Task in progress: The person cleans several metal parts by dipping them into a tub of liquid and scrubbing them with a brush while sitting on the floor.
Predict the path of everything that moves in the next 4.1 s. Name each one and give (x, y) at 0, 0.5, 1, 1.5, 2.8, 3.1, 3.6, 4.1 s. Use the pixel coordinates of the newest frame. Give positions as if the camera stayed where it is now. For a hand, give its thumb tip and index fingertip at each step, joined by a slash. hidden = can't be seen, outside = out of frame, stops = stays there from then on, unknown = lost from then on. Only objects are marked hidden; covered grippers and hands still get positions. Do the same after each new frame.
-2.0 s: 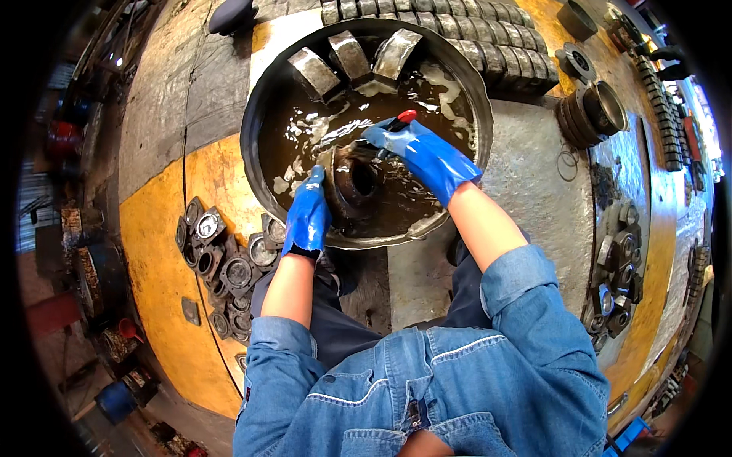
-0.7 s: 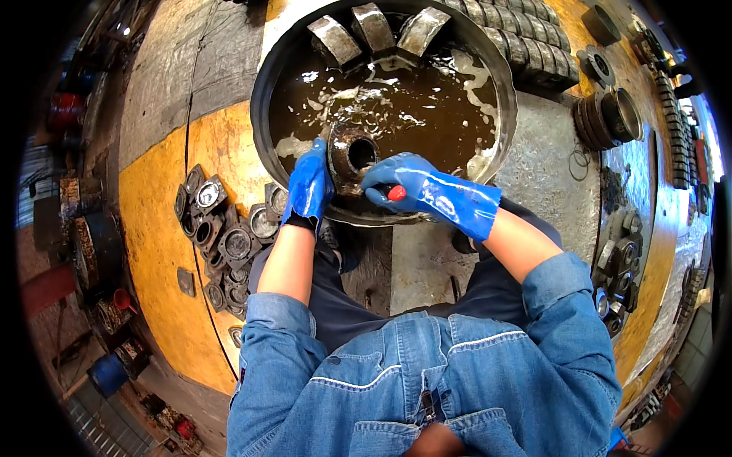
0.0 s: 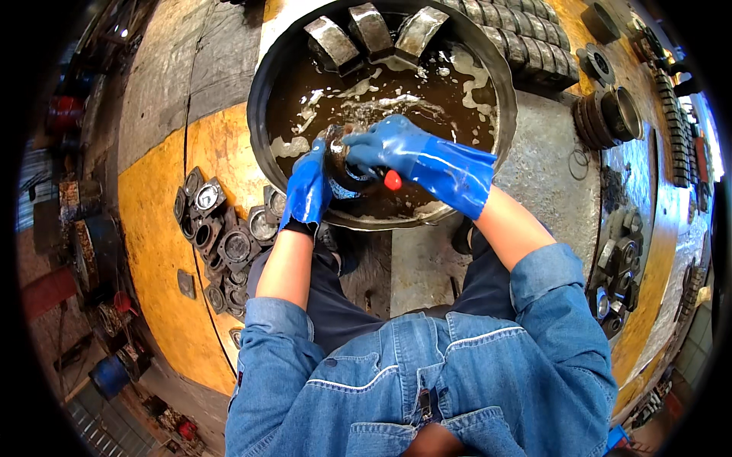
brush with red-tipped handle: (375, 167) (397, 147) (412, 134) (384, 141) (395, 131) (403, 159) (403, 119) (411, 170)
right hand: (370, 159)/(352, 158) (385, 148)/(396, 154) (418, 122)/(405, 123) (374, 152)/(388, 151) (390, 122)/(388, 131) (396, 156)/(402, 168) (393, 117)/(397, 123) (402, 167)/(404, 173)

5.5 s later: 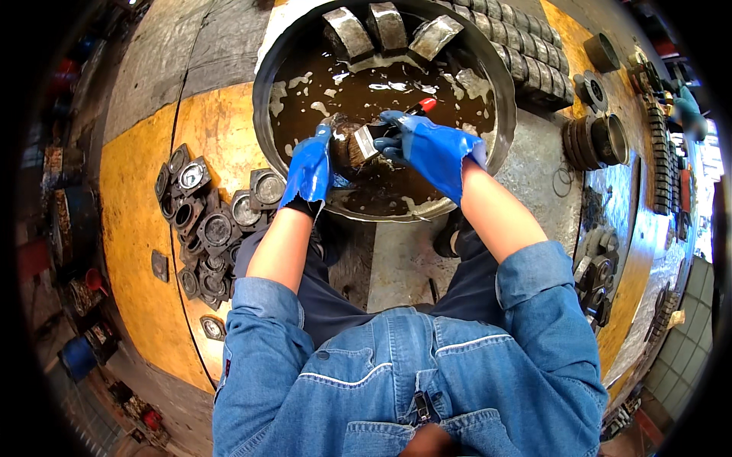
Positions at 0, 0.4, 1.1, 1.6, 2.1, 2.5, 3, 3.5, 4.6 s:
metal bearing housing: (348, 149) (352, 149) (360, 153) (389, 153) (415, 148) (399, 147) (365, 164) (384, 155) (382, 140)
brush with red-tipped handle: (387, 129) (372, 148) (409, 142) (417, 140) (443, 140) (453, 139) (416, 139) (414, 143) (441, 133)
left hand: (326, 128)/(338, 135) (327, 145)/(330, 128) (353, 114)/(349, 119) (392, 124)/(385, 125) (434, 135)/(410, 111) (399, 174)/(385, 123) (346, 202)/(348, 153) (387, 174)/(366, 136) (382, 167)/(352, 140)
right hand: (393, 118)/(380, 120) (375, 145)/(370, 139) (396, 142)/(401, 154) (407, 133)/(399, 137) (432, 127)/(428, 126) (449, 132)/(440, 127) (407, 131)/(403, 135) (403, 138)/(399, 146) (430, 130)/(426, 141)

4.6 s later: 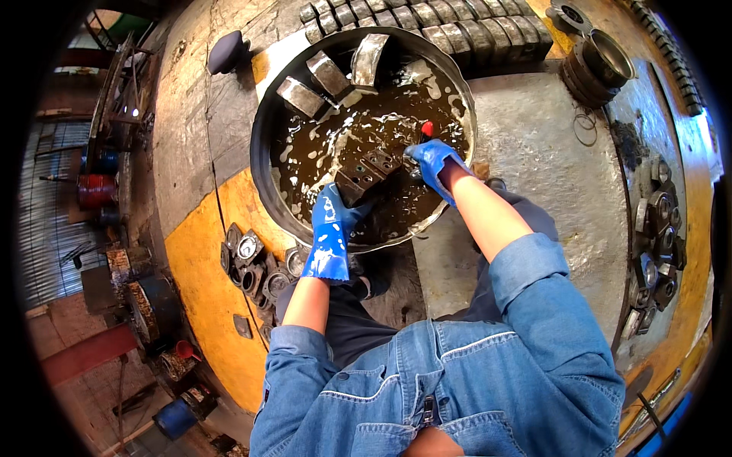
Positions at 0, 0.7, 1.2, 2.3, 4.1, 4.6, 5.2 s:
metal bearing housing: (367, 175) (356, 170) (351, 185) (350, 192) (347, 201) (358, 185) (350, 194)
brush with red-tipped handle: (420, 144) (385, 142) (380, 151) (372, 153) (352, 174) (400, 139) (361, 154)
left hand: (374, 199)/(344, 184) (365, 198)/(336, 189) (357, 215)/(333, 208) (355, 215)/(330, 199) stops
right hand: (405, 147)/(411, 157) (382, 130)/(383, 135) (371, 154)/(374, 162) (370, 161)/(374, 163) (351, 177)/(358, 175) (391, 142)/(398, 143) (350, 161)/(364, 169)

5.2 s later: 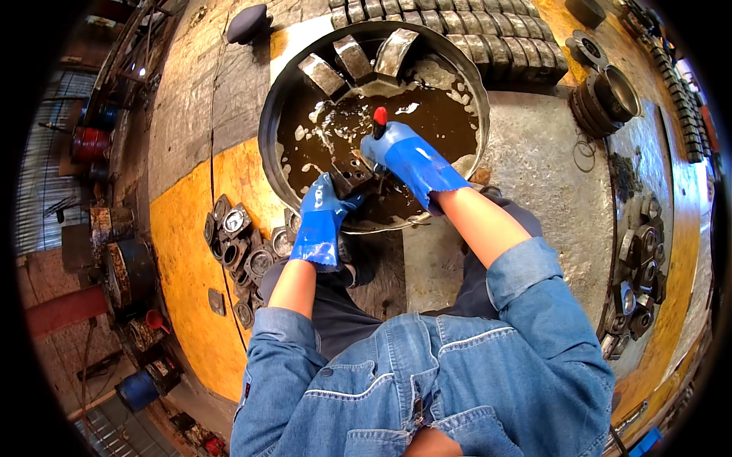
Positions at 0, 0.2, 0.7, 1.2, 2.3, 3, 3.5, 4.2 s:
brush with red-tipped handle: (376, 137) (380, 145) (414, 127) (381, 139) (393, 133) (377, 135) (360, 157) (422, 127)
right hand: (365, 142)/(376, 153) (376, 158)/(386, 159) (403, 129)/(411, 134) (371, 147)/(383, 152) (392, 135)/(398, 141) (368, 134)/(374, 142) (356, 160)/(366, 161) (410, 127)/(415, 136)

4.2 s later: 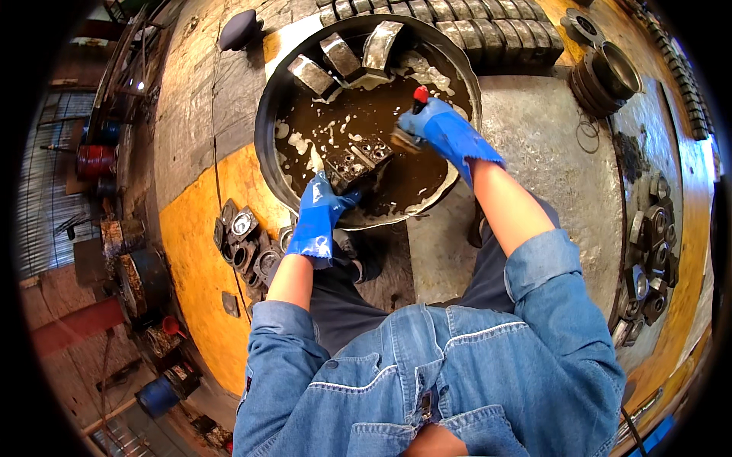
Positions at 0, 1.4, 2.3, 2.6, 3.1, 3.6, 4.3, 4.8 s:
metal bearing housing: (358, 167) (374, 150) (394, 174) (409, 182) (401, 194) stops
brush with red-tipped handle: (413, 119) (423, 77) (423, 77) (423, 77) (423, 77) hidden hidden hidden
left hand: (355, 193)/(336, 173) (369, 163)/(373, 167) (358, 136)/(378, 130) (373, 141)/(392, 130) (358, 165)/(380, 146) (356, 177)/(373, 153) (353, 169)/(374, 151) (346, 175)/(377, 159)
right hand: (398, 121)/(405, 129) (402, 185)/(368, 188) (359, 168)/(397, 157) (375, 171)/(390, 170) (373, 177)/(389, 163) (385, 167)/(401, 157) (383, 168)/(402, 161) (390, 163)/(412, 156)

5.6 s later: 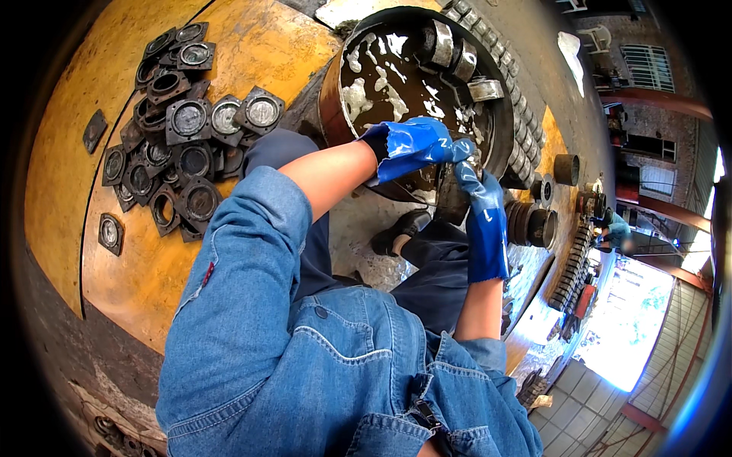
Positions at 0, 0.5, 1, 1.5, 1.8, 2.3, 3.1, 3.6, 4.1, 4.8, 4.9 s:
left hand: (458, 157)/(440, 156) (468, 155)/(435, 156) (468, 156)/(436, 156) (469, 155)/(439, 157) (468, 155)/(436, 157) (473, 152)/(441, 157) (475, 155)/(439, 159) (467, 156)/(444, 157) (466, 156)/(444, 157) (465, 155)/(450, 158) (473, 155)/(444, 160)

